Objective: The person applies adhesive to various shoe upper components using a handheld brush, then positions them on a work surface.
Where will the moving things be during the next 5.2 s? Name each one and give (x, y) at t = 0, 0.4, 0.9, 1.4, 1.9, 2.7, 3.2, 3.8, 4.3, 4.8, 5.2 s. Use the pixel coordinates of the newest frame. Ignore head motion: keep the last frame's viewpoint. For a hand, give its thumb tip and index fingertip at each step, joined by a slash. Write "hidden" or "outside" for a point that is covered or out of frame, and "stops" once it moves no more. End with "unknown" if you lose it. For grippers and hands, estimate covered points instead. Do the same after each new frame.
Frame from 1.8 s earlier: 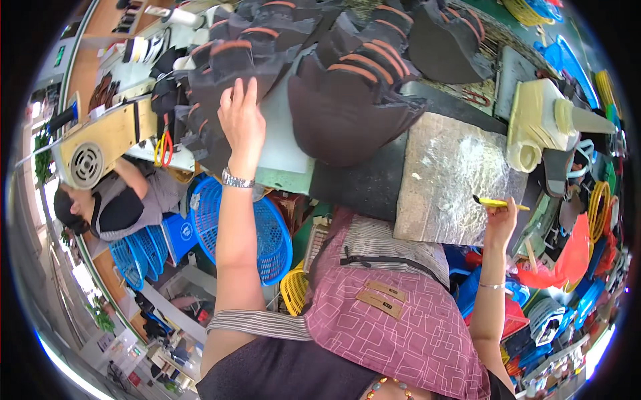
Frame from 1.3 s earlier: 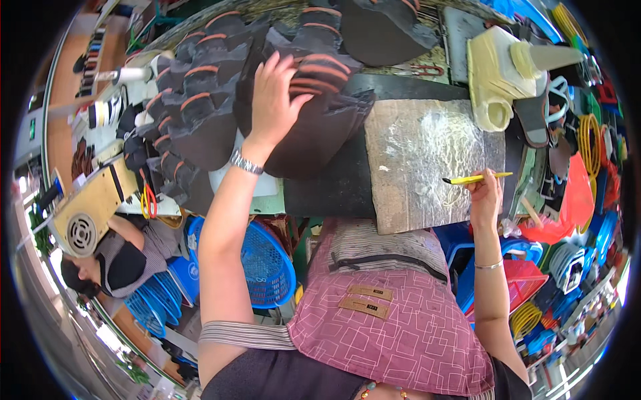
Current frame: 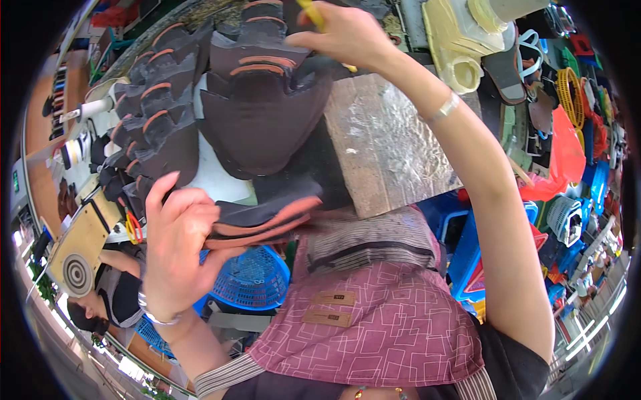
yellow glue brush: (320, 22) (507, 128) (487, 100) (492, 111) (491, 78) (410, 141) (437, 127) (473, 96) (432, 197) (460, 83) (515, 152)
brown shoe upper with dark lining: (255, 228) (363, 157) (371, 153) (367, 170) (350, 162) (351, 158) (351, 158) (351, 158) (351, 158) (347, 157) (422, 161)
left hand: (235, 242)/(224, 202) (388, 145)/(402, 107) (399, 134)/(417, 109) (420, 125)/(423, 116) (387, 193)/(394, 156) (384, 184)/(385, 169) (366, 213)/(371, 182) (370, 207)/(377, 189) (374, 208)/(376, 191) (341, 190)/(351, 168) (417, 150)/(423, 140)
right hand: (292, 44)/(312, 25) (509, 107)/(499, 95) (492, 101)/(488, 96) (505, 108)/(496, 107) (493, 75)/(487, 77) (392, 143)/(401, 131) (428, 125)/(444, 119) (481, 93)/(477, 96) (418, 193)/(431, 185) (463, 86)/(459, 85) (516, 148)/(516, 146)

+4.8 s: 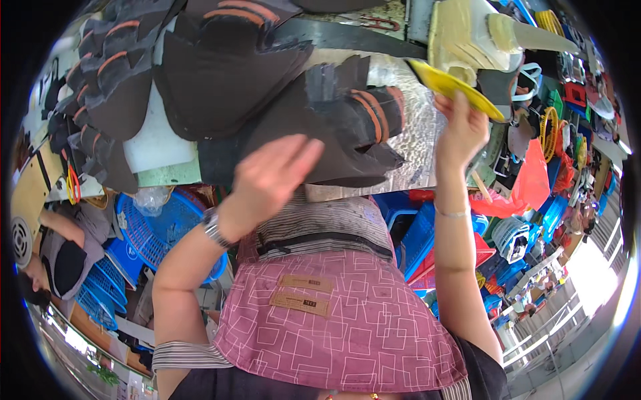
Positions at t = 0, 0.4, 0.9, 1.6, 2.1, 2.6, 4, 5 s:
yellow glue brush: (455, 89) (487, 171) (469, 173) (485, 96) (396, 92) (408, 147) (399, 177) (462, 176)
brown shoe upper with dark lining: (312, 132) (391, 155) (420, 160) (121, 121) stops
brown shoe upper with dark lining: (330, 120) (330, 120) (330, 120) (330, 120) (330, 120) (330, 120) (330, 120) (413, 155)
left hand: (297, 168)/(314, 146) (388, 142)/(397, 133) (388, 170)/(400, 142) (325, 190)/(348, 157) (321, 184)/(349, 160) (321, 184)/(351, 161) (322, 183)/(341, 156) (392, 134)/(390, 126)
right hand: (458, 93)/(453, 90) (489, 168)/(489, 166) (474, 172)/(471, 167) (490, 94)/(485, 93) (385, 94)/(400, 90) (396, 141)/(409, 136) (387, 170)/(399, 168) (451, 172)/(459, 170)

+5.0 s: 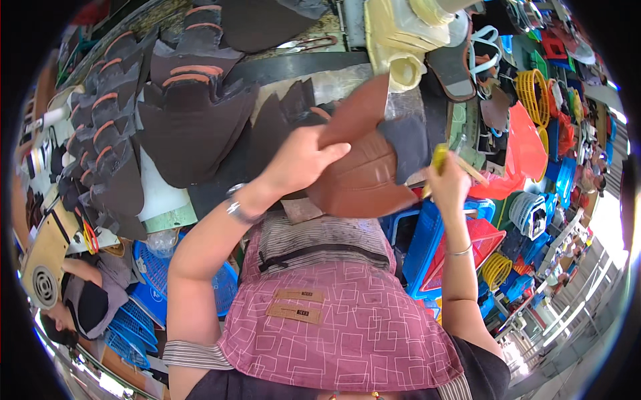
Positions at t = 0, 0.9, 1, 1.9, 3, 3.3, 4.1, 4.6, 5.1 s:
yellow glue brush: (437, 166) (455, 122) (430, 93) (428, 99) (397, 135) (336, 123) (425, 90) (347, 199) (458, 162)
brown shoe upper with dark lining: (363, 160) (107, 189) (125, 200) stops
brown shoe upper with dark lining: (275, 128) (275, 128) (275, 128) (294, 144) (302, 145) (302, 145) (299, 128) (295, 136) (376, 179)
left hand: (339, 145)/(340, 138) (153, 217)/(139, 197) (143, 197)/(122, 194) (311, 194)/(323, 166) (312, 201)/(323, 175) (311, 200)/(323, 173) (269, 165)/(279, 145) (274, 163)/(293, 146) (354, 155)/(354, 144)
right hand: (425, 165)/(433, 161) (469, 125)/(460, 123) (439, 94)/(436, 94) (451, 86)/(431, 86) (380, 140)/(392, 132) (327, 135)/(345, 125) (426, 91)/(421, 89) (354, 200)/(351, 163) (450, 150)/(454, 150)

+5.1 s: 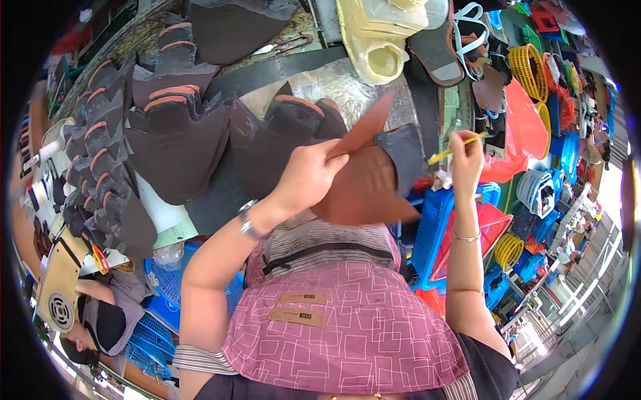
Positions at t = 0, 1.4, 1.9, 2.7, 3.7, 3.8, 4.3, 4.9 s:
yellow glue brush: (453, 150) (424, 129) (422, 83) (425, 119) (334, 118) (348, 123) (379, 178) (427, 122)
brown shoe upper with dark lining: (369, 175) (78, 141) stops
brown shoe upper with dark lining: (275, 148) (272, 151) (300, 150) (303, 158) (296, 167) (299, 164) (300, 185) (272, 186)
brown shoe upper with dark lining: (329, 120) (329, 120) hidden hidden (321, 135) (325, 128) (340, 188) (314, 137)
left hand: (339, 155)/(339, 143) (271, 116)/(271, 88) (328, 129)/(350, 99) (332, 137)/(334, 125) (327, 110)/(331, 100) (317, 121)/(327, 103) (323, 154)/(355, 114) (283, 180)/(288, 155)
right hand: (443, 139)/(448, 138) (439, 122)/(435, 119) (434, 85)/(430, 81) (437, 117)/(428, 117) (345, 136)/(352, 129) (350, 138)/(358, 132) (353, 173)/(359, 182) (417, 119)/(420, 110)

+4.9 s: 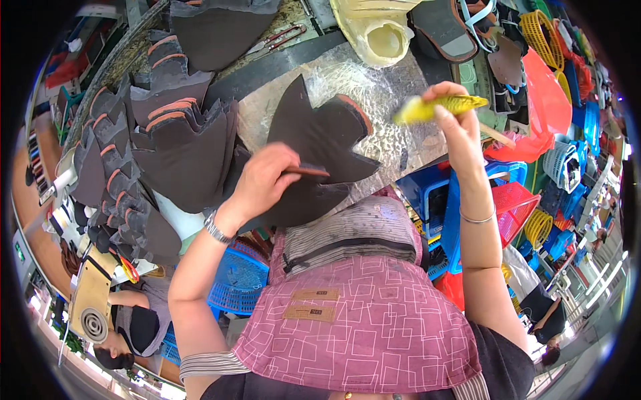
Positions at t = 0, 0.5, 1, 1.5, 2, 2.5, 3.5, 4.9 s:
yellow glue brush: (441, 107) (430, 49) (387, 141) (430, 47) (348, 123) (326, 95) (463, 135) (373, 118)
brown shoe upper with dark lining: (285, 190) (303, 142) (309, 141) (309, 141) (309, 141) (309, 141) (371, 145) (94, 188)
left hand: (294, 184)/(296, 159) (339, 150)/(346, 134) (336, 165)/(341, 142) (294, 201)/(309, 167) (300, 195)/(311, 166) (310, 194)/(320, 168) (345, 155)/(345, 141) (316, 194)/(340, 161)
right hand: (429, 105)/(431, 94) (435, 44)/(426, 46) (372, 140)/(385, 132) (430, 51)/(429, 48) (338, 123)/(347, 110) (335, 96)/(335, 91) (458, 133)/(459, 128) (355, 123)/(375, 115)

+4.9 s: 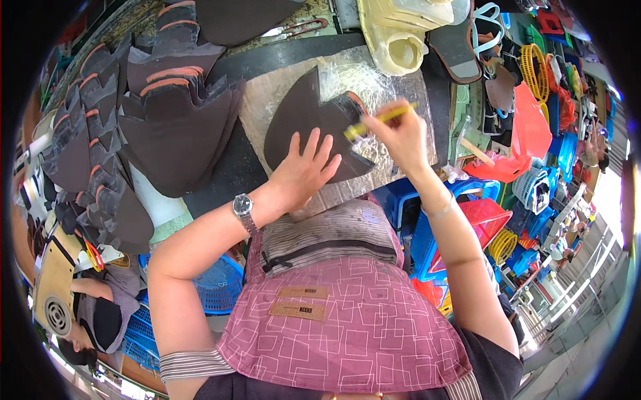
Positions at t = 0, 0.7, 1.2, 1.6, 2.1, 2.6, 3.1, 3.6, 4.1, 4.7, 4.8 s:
yellow glue brush: (380, 120) (331, 52) (397, 174) (415, 154) (351, 134) (416, 117) (415, 135) (431, 51) (325, 86) (437, 56) (432, 56)
brown shoe upper with dark lining: (311, 130) (311, 130) (311, 130) (289, 91) (299, 153) (67, 183) (69, 162) stops
small stack of dark shoe uppers: (178, 138) (178, 138) (178, 138) (178, 138) (178, 138) (178, 138) (212, 146) (295, 139) stops
left hand: (306, 189)/(337, 158) (322, 170)/(334, 153) (322, 168)/(331, 152) (250, 101)/(247, 78) (277, 142)/(273, 136) (94, 154)/(68, 146) (190, 162)/(175, 141) (328, 158)/(343, 134) (325, 175)/(332, 145) (305, 203)/(314, 168) (304, 201)/(313, 167)
right hand: (362, 121)/(381, 117) (335, 65)/(341, 62) (392, 174)/(397, 166) (416, 145)/(415, 144) (349, 139)/(358, 132) (431, 106)/(424, 106) (434, 123)/(426, 122) (437, 51)/(432, 56) (321, 92)/(339, 85) (436, 57)/(433, 58) (443, 60)/(437, 63)

